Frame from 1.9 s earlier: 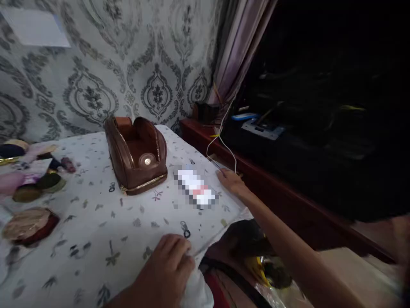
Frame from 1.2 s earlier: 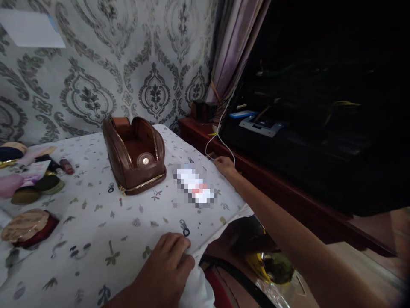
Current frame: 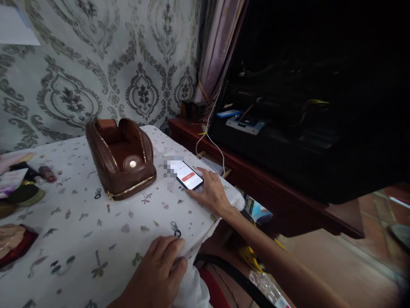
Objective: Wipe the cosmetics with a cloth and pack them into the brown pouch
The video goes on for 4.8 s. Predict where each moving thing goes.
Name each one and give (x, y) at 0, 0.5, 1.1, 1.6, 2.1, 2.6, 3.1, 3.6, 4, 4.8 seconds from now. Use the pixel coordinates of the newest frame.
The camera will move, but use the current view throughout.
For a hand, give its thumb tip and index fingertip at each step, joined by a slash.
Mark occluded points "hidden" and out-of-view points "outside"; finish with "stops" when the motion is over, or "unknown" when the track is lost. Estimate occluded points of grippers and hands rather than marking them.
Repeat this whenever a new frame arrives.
red cosmetic jar with rose-gold lid: (13, 244) (13, 244) (13, 244) (13, 244) (13, 244) (13, 244) (9, 238) (18, 241) (26, 243) (43, 236)
white wiping cloth: outside outside outside outside outside outside outside outside (13, 238) (24, 264)
left hand: (176, 264)/(185, 262) (177, 265)/(184, 265) (179, 266)/(183, 265) (180, 270)/(184, 266) (178, 276)/(182, 267) (34, 264)/(56, 236) outside outside (6, 225)/(11, 225) (4, 290)/(13, 267)
right hand: (189, 188)/(195, 169) (188, 189)/(195, 168) (188, 189)/(195, 170) (198, 175)/(201, 169) (209, 172)/(209, 170) (114, 218)/(110, 214) outside/(11, 220) (9, 258)/(11, 240) outside/(10, 241) (39, 222)/(37, 234)

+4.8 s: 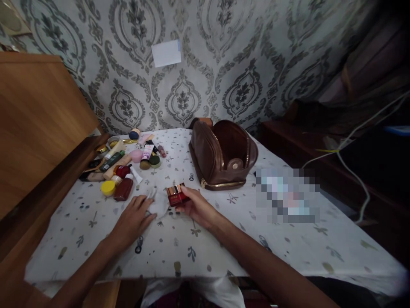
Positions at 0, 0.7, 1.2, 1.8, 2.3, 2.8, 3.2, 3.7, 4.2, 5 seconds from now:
red cosmetic jar with rose-gold lid: (176, 195) (180, 201) (183, 190) (187, 185) (190, 181) (193, 185) (187, 191) (181, 188) (182, 184) (182, 185)
white wiping cloth: (158, 204) (181, 188) (179, 183) (189, 188) (170, 184) (183, 187) (178, 196) (166, 199) (174, 200) (174, 198)
left hand: (154, 212)/(155, 202) (180, 187)/(175, 193) (174, 182)/(174, 192) (179, 188)/(177, 197) (167, 183)/(166, 181) (173, 194)/(184, 181) (172, 193)/(184, 183) (170, 182)/(176, 185) (174, 184)/(176, 188) (177, 190)/(178, 177)
right hand: (179, 187)/(171, 192) (170, 212)/(173, 185) (173, 198)/(183, 175) (180, 193)/(181, 175) (180, 188)/(191, 173) (183, 188)/(188, 177) (179, 198)/(184, 172) (174, 199)/(182, 173) (180, 187)/(179, 176) (188, 177)/(179, 180)

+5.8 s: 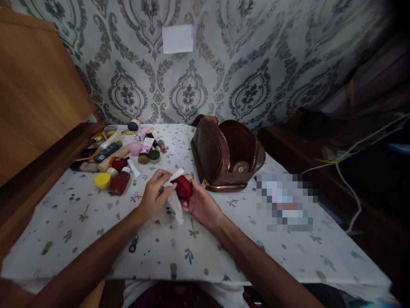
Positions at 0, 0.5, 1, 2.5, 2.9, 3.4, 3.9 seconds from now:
red cosmetic jar with rose-gold lid: (183, 187) (186, 196) (182, 197) (193, 181) (193, 182) (192, 180) (186, 181)
white wiping cloth: (175, 198) (175, 209) (179, 213) (184, 185) (177, 205) (175, 207) (163, 207)
left hand: (175, 183)/(177, 181) (180, 191)/(186, 183) (176, 187)/(185, 180) (180, 196)/(195, 188) (178, 193)/(190, 177) (174, 184)/(180, 172) (172, 179)/(174, 167)
right hand: (189, 178)/(181, 182) (188, 177)/(178, 196) (185, 181)/(177, 191) (197, 176)/(189, 191) (199, 174)/(186, 186) (200, 173)/(187, 185) (191, 184)/(189, 178)

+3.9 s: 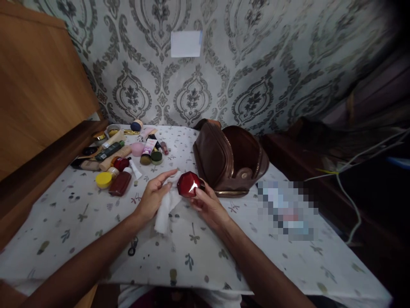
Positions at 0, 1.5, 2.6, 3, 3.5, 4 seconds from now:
red cosmetic jar with rose-gold lid: (189, 185) (183, 197) (190, 195) (193, 201) (196, 193) (187, 201)
white wiping cloth: (165, 210) (172, 227) (177, 207) (181, 200) (175, 224) (169, 227)
left hand: (176, 182)/(177, 170) (175, 179)/(183, 195) (186, 194)/(189, 180) (189, 202)/(198, 199) (175, 186)/(180, 180) (176, 181)/(174, 191)
right hand: (195, 188)/(192, 182) (173, 209)/(182, 182) (178, 202)/(180, 190) (174, 206)/(180, 198) (179, 205)/(188, 183) (173, 215)/(181, 187)

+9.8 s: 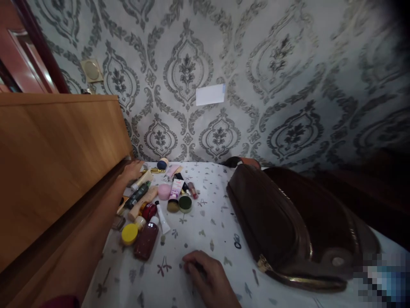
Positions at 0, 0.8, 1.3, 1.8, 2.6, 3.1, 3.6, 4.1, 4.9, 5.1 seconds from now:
white wiping cloth: hidden hidden (198, 284) outside (223, 303) (220, 306) outside (212, 297) (214, 303) outside
small jar with gold lid: (146, 173) (158, 173) (218, 264) (219, 267) (220, 272) (220, 271) (219, 285) (217, 278) (216, 279) (215, 287)
left hand: (142, 173)/(145, 165) (160, 176)/(160, 165) (210, 253)/(208, 259) (246, 306)/(257, 296) (225, 293)/(221, 253) (222, 286)/(209, 290) (230, 298)/(225, 299) (216, 270)/(212, 266) (215, 279)/(209, 278) (205, 269)/(202, 288)
right hand: (188, 262)/(182, 265) (188, 260)/(184, 243) (209, 284)/(218, 245) (213, 293)/(211, 284) (215, 303)/(214, 260) (215, 299)/(219, 257) outside/(212, 287) (207, 304)/(212, 259) outside/(210, 263) outside/(205, 275)

